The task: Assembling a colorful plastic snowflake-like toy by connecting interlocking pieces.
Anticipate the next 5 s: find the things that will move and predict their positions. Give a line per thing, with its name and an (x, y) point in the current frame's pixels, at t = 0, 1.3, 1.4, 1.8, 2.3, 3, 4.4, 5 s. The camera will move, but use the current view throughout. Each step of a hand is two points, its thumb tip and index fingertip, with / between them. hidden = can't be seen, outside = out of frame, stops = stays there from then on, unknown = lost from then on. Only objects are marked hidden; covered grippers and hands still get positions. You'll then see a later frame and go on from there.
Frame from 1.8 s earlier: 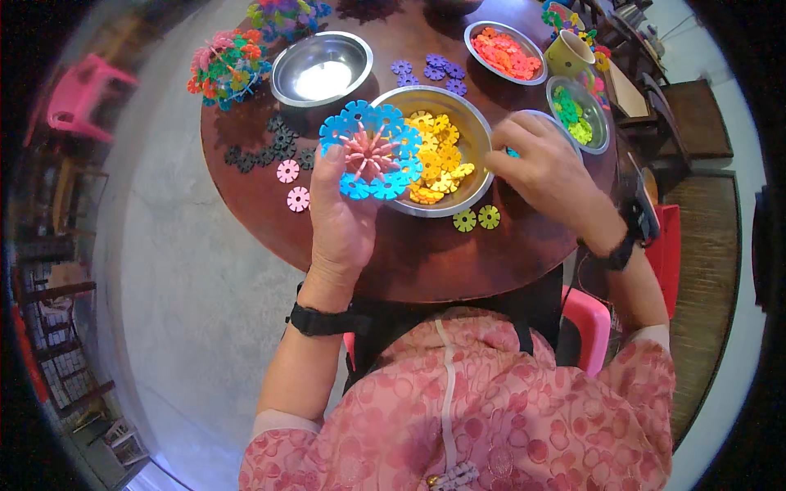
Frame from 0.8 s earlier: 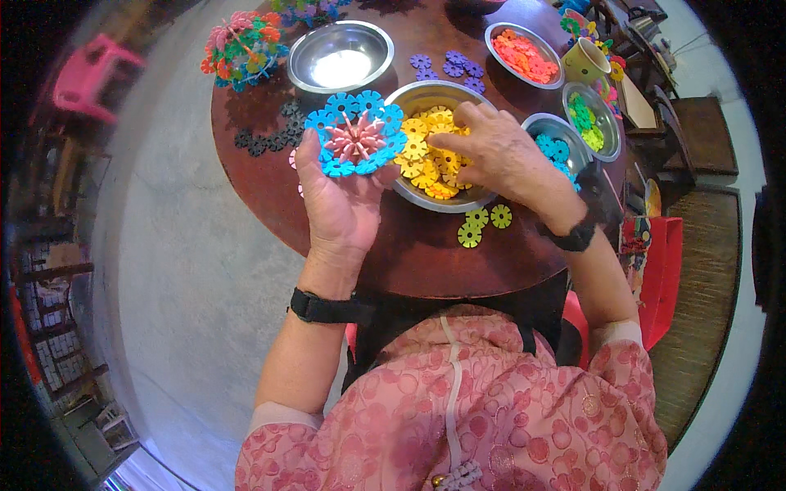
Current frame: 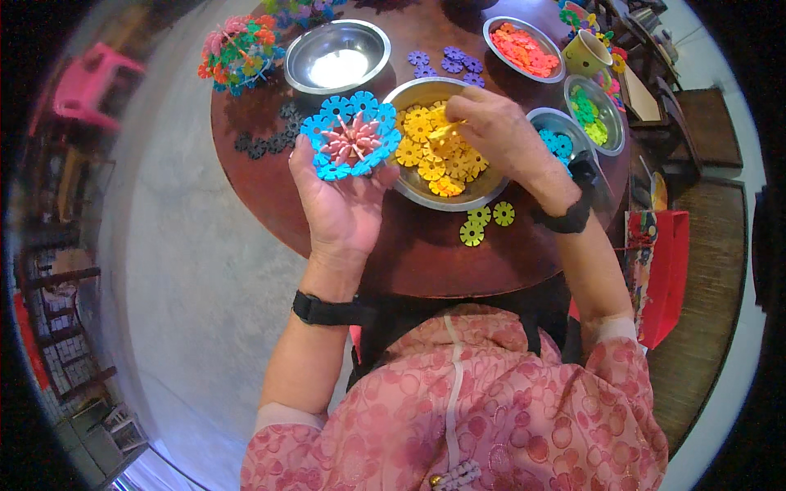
orange snowflake disc: (447, 187) (447, 187) (446, 185) (445, 187) (439, 189) (547, 52) hidden hidden
right hand: (458, 123)/(452, 110) (457, 171)/(438, 170) (458, 172)/(443, 174) (456, 184)/(457, 177) (447, 207)/(457, 195) (553, 53)/(550, 48) (438, 132)/(423, 119) (426, 158)/(408, 132)

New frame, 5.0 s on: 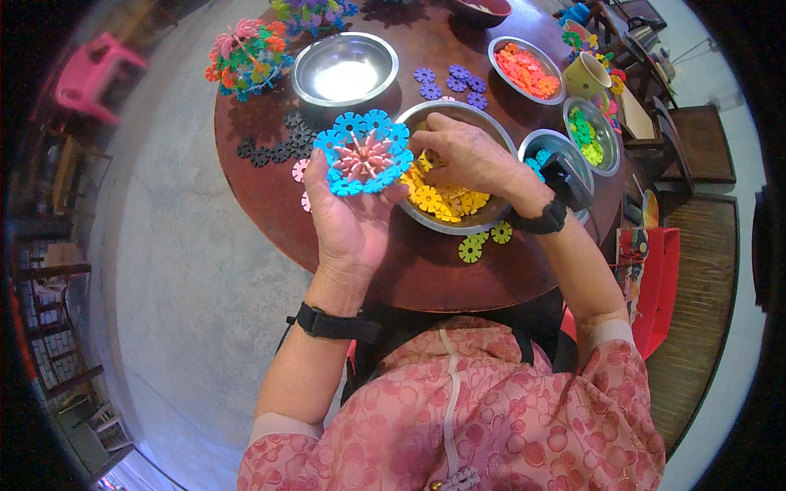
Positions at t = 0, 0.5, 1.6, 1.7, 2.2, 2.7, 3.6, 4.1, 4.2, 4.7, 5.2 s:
yellow snowflake disc: hidden hidden hidden hidden hidden (490, 136) (503, 268) stops
right hand: (430, 175)/(413, 148) (411, 170)/(409, 160) (552, 70)/(554, 66) (552, 69)/(552, 62) (455, 167)/(444, 152) (502, 123)/(486, 119) (576, 185)/(578, 172) (452, 154)/(445, 138) (453, 152)/(447, 135) (452, 155)/(444, 120) (461, 173)/(440, 156)

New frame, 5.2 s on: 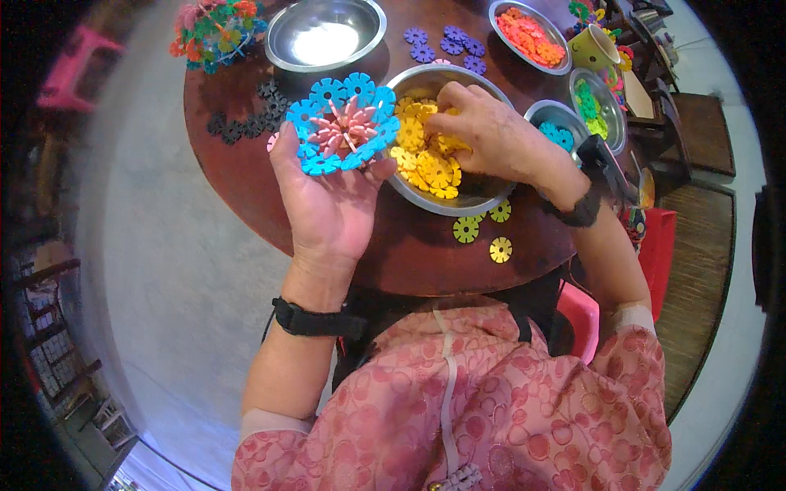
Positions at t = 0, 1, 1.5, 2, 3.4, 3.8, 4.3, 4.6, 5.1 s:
yellow snowflake disc: hidden hidden hidden hidden hidden hidden hidden (480, 123) (455, 264)
lime green snowflake disc: (500, 210) (500, 210) (500, 210) (500, 210) (512, 211) (515, 213) stops
left hand: (282, 118)/(337, 97) (282, 120)/(340, 100) (285, 119)/(341, 97) (287, 119)/(339, 97) (272, 107)/(338, 79) (266, 130)/(336, 94) (281, 125)/(341, 97) (282, 125)/(343, 98) (277, 119)/(335, 92)
right hand: (456, 145)/(433, 126) (486, 129)/(464, 101) (444, 137)/(427, 113) (480, 111)/(462, 76) (511, 249)/(507, 219) (513, 215)/(503, 200) (483, 111)/(475, 106) (493, 119)/(484, 105) (470, 257)/(475, 248)

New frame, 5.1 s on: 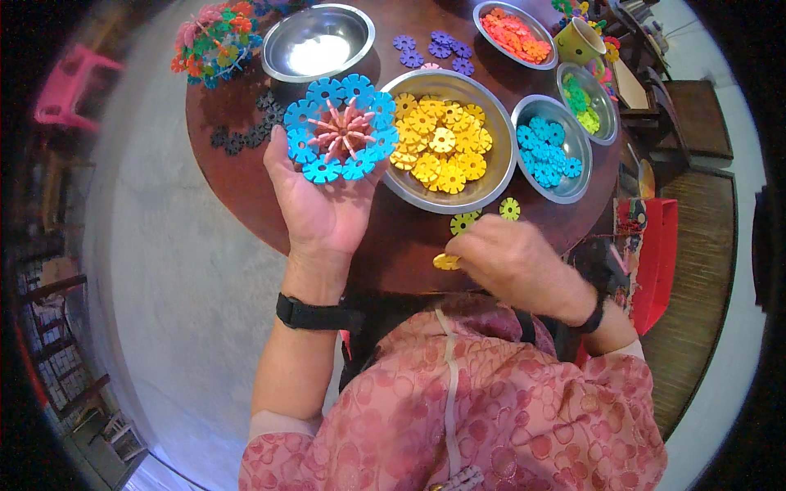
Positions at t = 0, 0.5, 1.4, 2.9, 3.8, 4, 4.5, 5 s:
blue and pink snowflake assembly: (341, 129) (342, 127) (342, 128) (449, 186) (468, 199) (463, 202) (455, 204) (461, 215)
yellow snowflake disc: hidden hidden hidden (504, 219) (522, 213) (514, 215) (507, 217) (502, 234)
left hand: (271, 126)/(327, 99) (272, 123)/(332, 98) (272, 120)/(337, 96) (434, 202)/(424, 140) (430, 192)/(447, 133) (442, 181)/(452, 149) (439, 192)/(442, 148) (448, 195)/(452, 156)
right hand: (462, 254)/(466, 245) (453, 160)/(454, 153) (432, 160)/(439, 156) (509, 224)/(516, 216) (528, 214)/(535, 208) (522, 217)/(527, 209) (514, 218)/(517, 205) (509, 236)/(513, 223)

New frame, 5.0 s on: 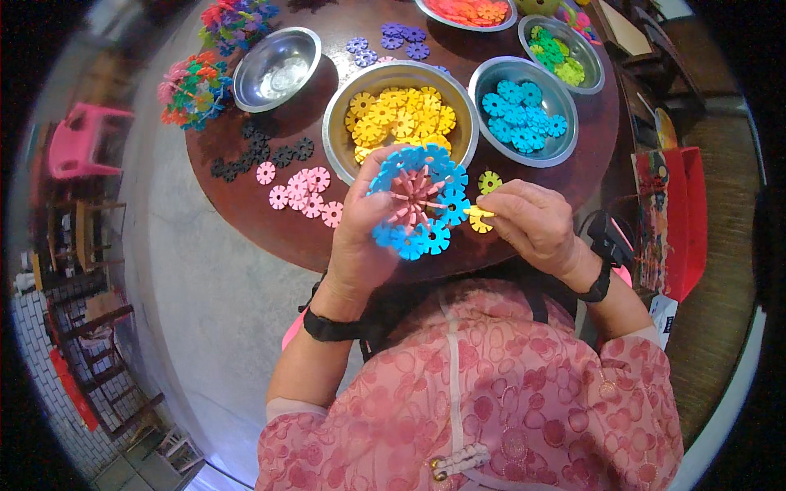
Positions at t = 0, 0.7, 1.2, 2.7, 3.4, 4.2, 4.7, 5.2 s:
blue and pink snowflake assembly: (419, 201) (413, 204) (417, 191) (418, 184) (411, 204) (413, 216) (413, 190) (360, 155)
yellow snowflake disc: (479, 212) (478, 227) (482, 210) (493, 202) (480, 224) (470, 226) (480, 204) (422, 155)
left hand: (387, 187)/(408, 145) (368, 171)/(405, 142) (365, 182)/(394, 119) (412, 207)/(391, 128) (363, 177)/(402, 141) (340, 186)/(400, 152) (315, 177)/(397, 146) (289, 159)/(343, 131)
right hand: (488, 213)/(487, 199) (481, 236)/(487, 220) (487, 218)/(490, 205) (498, 206)/(500, 199) (483, 229)/(487, 218) (474, 233)/(485, 228) (483, 218)/(488, 206) (494, 218)/(493, 210)

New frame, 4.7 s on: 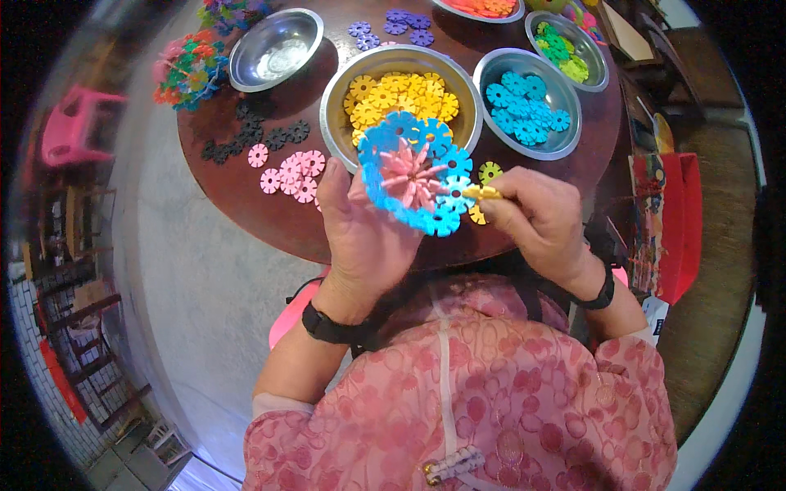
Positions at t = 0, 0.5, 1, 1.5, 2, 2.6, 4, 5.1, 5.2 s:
blue and pink snowflake assembly: (414, 174) (359, 137) (362, 143) (390, 156) (415, 168) (413, 167) (425, 190) (381, 156) (385, 156)
yellow snowflake disc: (478, 215) (480, 211) (485, 213) (494, 192) (488, 197) (490, 200) (491, 201) (430, 112) (435, 114)
yellow snowflake disc: (481, 193) (424, 139) (432, 150) (459, 155) (479, 160) (476, 146) (480, 151) (390, 89) (394, 91)
left hand: (311, 156)/(399, 129) (284, 137)/(342, 111) (275, 138)/(345, 100) (351, 156)/(382, 139) (391, 179)/(413, 127) (407, 195)/(387, 120) (390, 189)/(409, 144) (317, 139)/(369, 115) (325, 141)/(373, 115)
right hand: (485, 207)/(490, 195) (493, 209)/(493, 201) (491, 213)/(495, 202) (498, 200)/(499, 188) (492, 204)/(496, 195) (492, 208)/(497, 202) (494, 209)/(493, 195) (505, 186)/(500, 170) (507, 185)/(504, 173)

